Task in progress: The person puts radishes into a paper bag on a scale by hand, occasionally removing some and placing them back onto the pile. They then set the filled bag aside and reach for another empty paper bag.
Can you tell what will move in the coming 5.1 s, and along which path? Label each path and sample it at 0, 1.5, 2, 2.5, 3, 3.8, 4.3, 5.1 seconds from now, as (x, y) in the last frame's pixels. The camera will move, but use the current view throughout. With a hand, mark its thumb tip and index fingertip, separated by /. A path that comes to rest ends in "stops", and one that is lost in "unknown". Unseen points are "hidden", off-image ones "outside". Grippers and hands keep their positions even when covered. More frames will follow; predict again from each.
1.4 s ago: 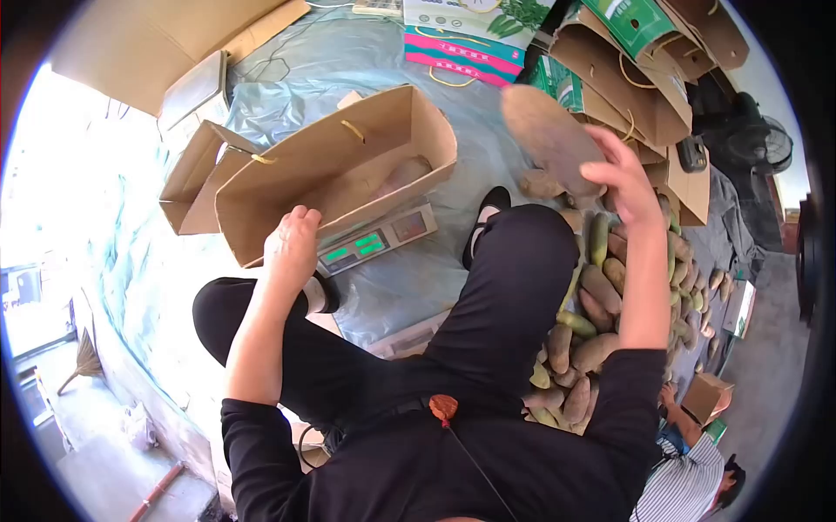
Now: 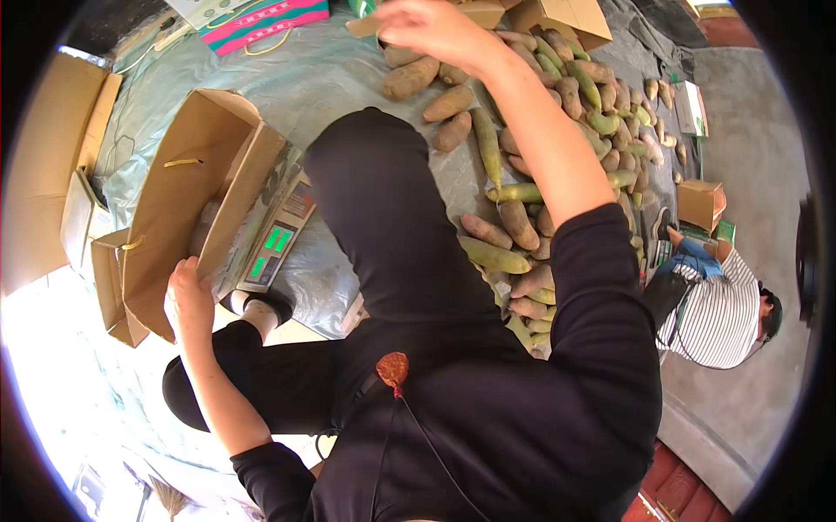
long green radish with root tail: (487, 146) (475, 139) (472, 136) (370, 30) (201, 196) (212, 185) stops
plump brown radish: (517, 223) (517, 223) (517, 223) (517, 223) (517, 223) (517, 223) (517, 223) (486, 178)
left hand: (201, 281)/(193, 263) (203, 279)/(195, 264) (202, 279)/(198, 269) (204, 283)/(198, 273) (197, 284)/(199, 276) (203, 279)/(193, 258) (205, 276)/(194, 257) (199, 288)/(195, 283)
right hand: (381, 35)/(373, 16) (454, 165)/(463, 165) (467, 158)/(466, 161) (404, 67)/(386, 67) (181, 228)/(190, 246) (360, 31)/(351, 30) (508, 200)/(523, 184) (478, 181)/(490, 160)

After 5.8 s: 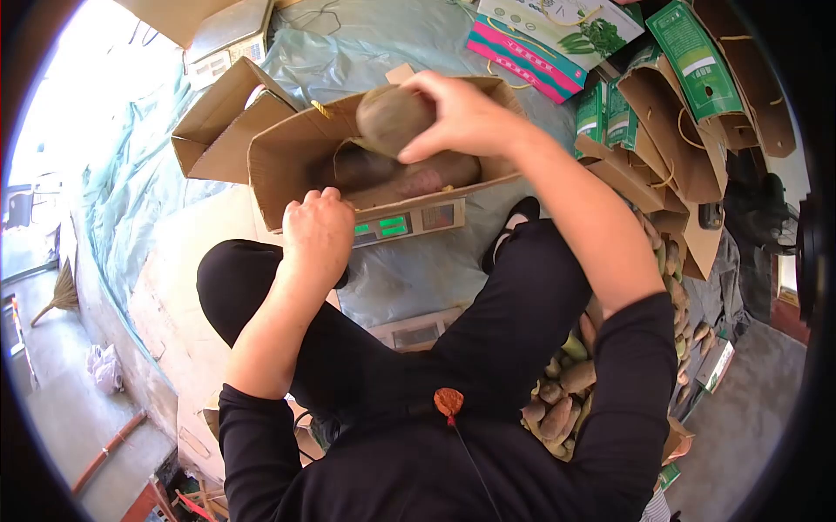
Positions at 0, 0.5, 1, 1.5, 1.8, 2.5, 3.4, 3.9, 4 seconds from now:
plump brown radish: (395, 117) (375, 192) stops
light green radish: (550, 377) (550, 377) (550, 377) (550, 377) (543, 369) (616, 263) (429, 169) stops
left hand: (333, 227)/(338, 222) (334, 216)/(337, 215) (364, 225)/(357, 215) (362, 221)/(361, 200) (372, 226)/(366, 210) (359, 227)/(356, 211) (364, 226)/(362, 211) (363, 226)/(364, 204) (364, 227)/(365, 204)
right hand: (411, 155)/(403, 96) (367, 157)/(364, 110) (602, 250)/(607, 233) (523, 352)/(526, 344) (516, 356)/(517, 349) (607, 274)/(632, 252) (557, 164)/(566, 122) (552, 314)/(557, 302) (546, 323)/(552, 311)

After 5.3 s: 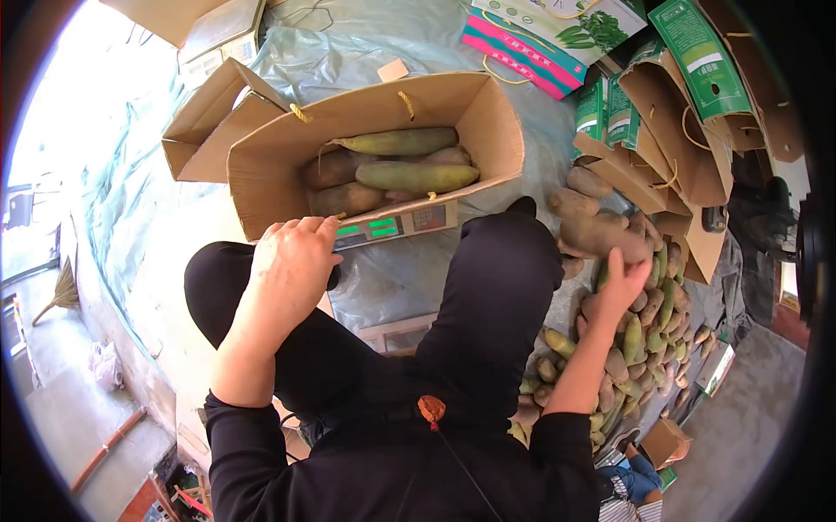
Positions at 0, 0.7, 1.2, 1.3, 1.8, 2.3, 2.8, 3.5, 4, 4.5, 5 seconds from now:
slender pinkish-brown radish: (605, 239) (351, 160) stops
short reddish-brown radish: (570, 271) (570, 271) (570, 271) (570, 271) (570, 271) (564, 267) (560, 262) (447, 101) (428, 137) stops
left hand: (330, 258)/(331, 222) (341, 250)/(343, 224) (344, 237)/(353, 210) (350, 238)/(358, 211) (359, 234)/(360, 211) (365, 230)/(365, 205) (361, 237)/(361, 212) (353, 248)/(353, 219) (347, 244)/(352, 215) (346, 226)/(351, 201) (356, 211)/(354, 193)
right hand: (615, 250)/(636, 240) (561, 210)/(569, 197) (483, 336)/(487, 331) (486, 332)/(490, 329) (559, 281)/(562, 287) (567, 261)/(567, 271) (558, 265)/(573, 267) (517, 140)/(540, 72) (524, 289)/(526, 277) (498, 348)/(498, 339) (516, 385)/(521, 379)

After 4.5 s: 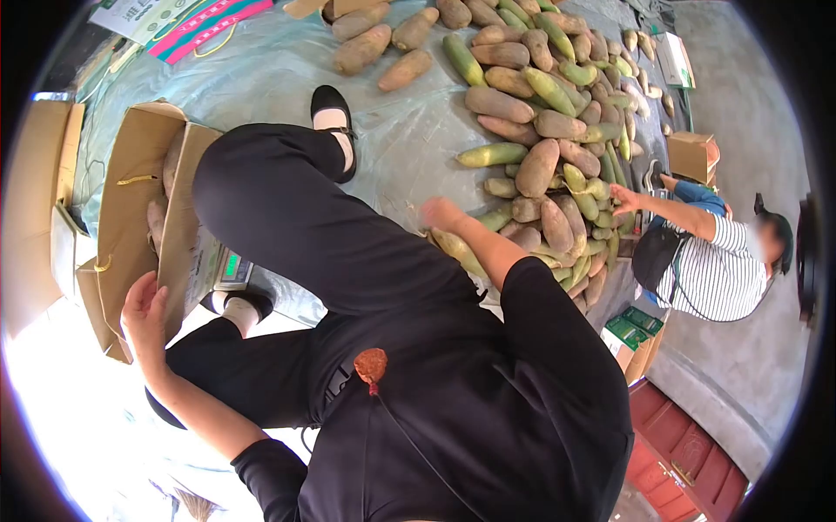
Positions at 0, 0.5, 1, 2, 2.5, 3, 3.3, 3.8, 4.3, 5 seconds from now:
brown paper bag with yellow handles: (157, 228) (157, 228) (157, 228) (157, 228) (157, 228) (157, 228) (157, 228) (154, 225) (139, 240) (237, 415)
light green radish: (189, 183) (189, 183) (189, 183) (189, 183) (189, 183) (189, 183) (189, 183) (189, 183) (203, 294) (237, 393)
slender pinkish-brown radish: (157, 224) (157, 224) (157, 224) (157, 224) (157, 224) (157, 224) (157, 224) (157, 224) (143, 250) (236, 421)
short reddish-brown radish: (174, 163) (174, 163) (174, 163) (174, 163) (174, 163) (174, 163) (174, 163) (174, 163) (151, 188) (217, 383)
long tapered green radish: (494, 219) (494, 219) (494, 213) outside (214, 19) (469, 125) stops
left hand: (161, 293)/(152, 275) (155, 279)/(151, 268) (145, 272)/(146, 267) (124, 292)/(123, 288) (107, 307)/(107, 300) (115, 296)/(113, 289) (98, 321)/(88, 317) (133, 329)/(145, 350) (141, 353)/(141, 355) (254, 469)/(256, 472)
right hand: (427, 216)/(422, 209) (483, 227)/(483, 217) (465, 226)/(461, 222) outside outside (508, 126)/(496, 128) (365, 40)/(366, 40) (155, 137)/(188, 111) (116, 160)/(129, 151) (210, 404)/(207, 396)

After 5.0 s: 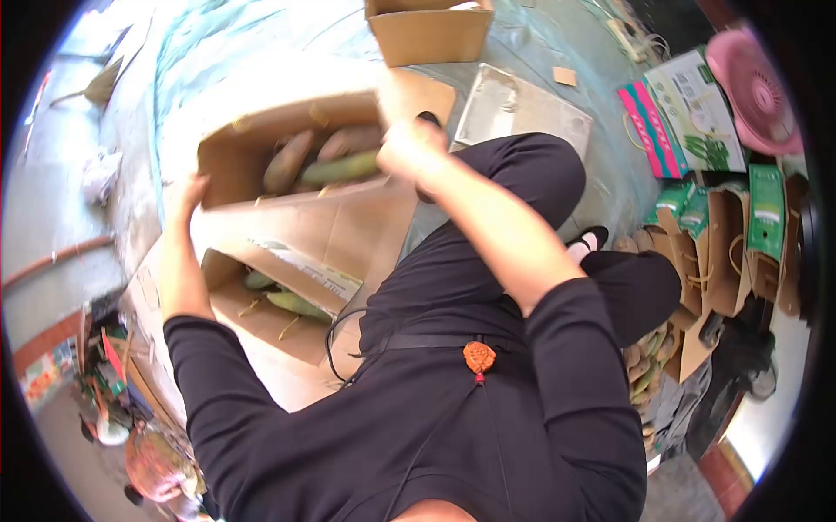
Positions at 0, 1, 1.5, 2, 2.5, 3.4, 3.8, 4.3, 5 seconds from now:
brown paper bag with yellow handles: hidden (796, 242) (796, 242) (796, 242) (796, 242) (796, 242) (799, 266) (795, 263) (798, 255)
left hand: (207, 180)/(202, 183) (587, 138)/(606, 127) unknown
right hand: (390, 155)/(391, 149) (689, 197)/(677, 193) (691, 210)/(683, 208) (658, 226)/(650, 222) (673, 252)/(676, 243) (700, 287)/(697, 275) (672, 256)/(675, 251) stops

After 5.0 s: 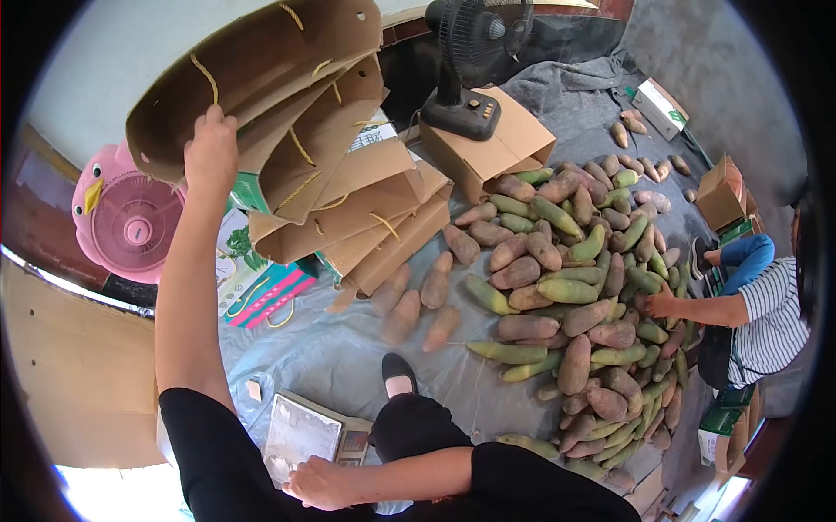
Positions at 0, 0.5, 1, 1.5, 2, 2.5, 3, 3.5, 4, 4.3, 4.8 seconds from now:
brown paper bag with yellow handles: (251, 85) (71, 221) (234, 453) (279, 472) (278, 473) (271, 471) (272, 465) stops
yellow-green radish: (528, 446) (528, 446) (528, 446) (528, 446) (528, 446) (514, 443) (494, 412) (245, 485) (270, 486) hidden hidden
left hand: (224, 138)/(226, 132) (90, 330)/(83, 301) (245, 521)/(241, 512) (284, 514)/(272, 496) (293, 506)/(280, 491) (289, 504)/(282, 493) (291, 507)/(286, 497) (292, 510)/(287, 501) (292, 509)/(285, 498) (292, 508)/(288, 497) (296, 507)/(292, 497)
right hand: (308, 502)/(300, 488) (297, 493)/(302, 488) (326, 485)/(320, 474) (295, 497)/(288, 477) (513, 415)/(512, 403) (516, 452)/(521, 433) (490, 416)/(494, 397) (244, 483)/(215, 448) (282, 479)/(271, 471) (280, 483)/(272, 472) (423, 402)/(416, 381)

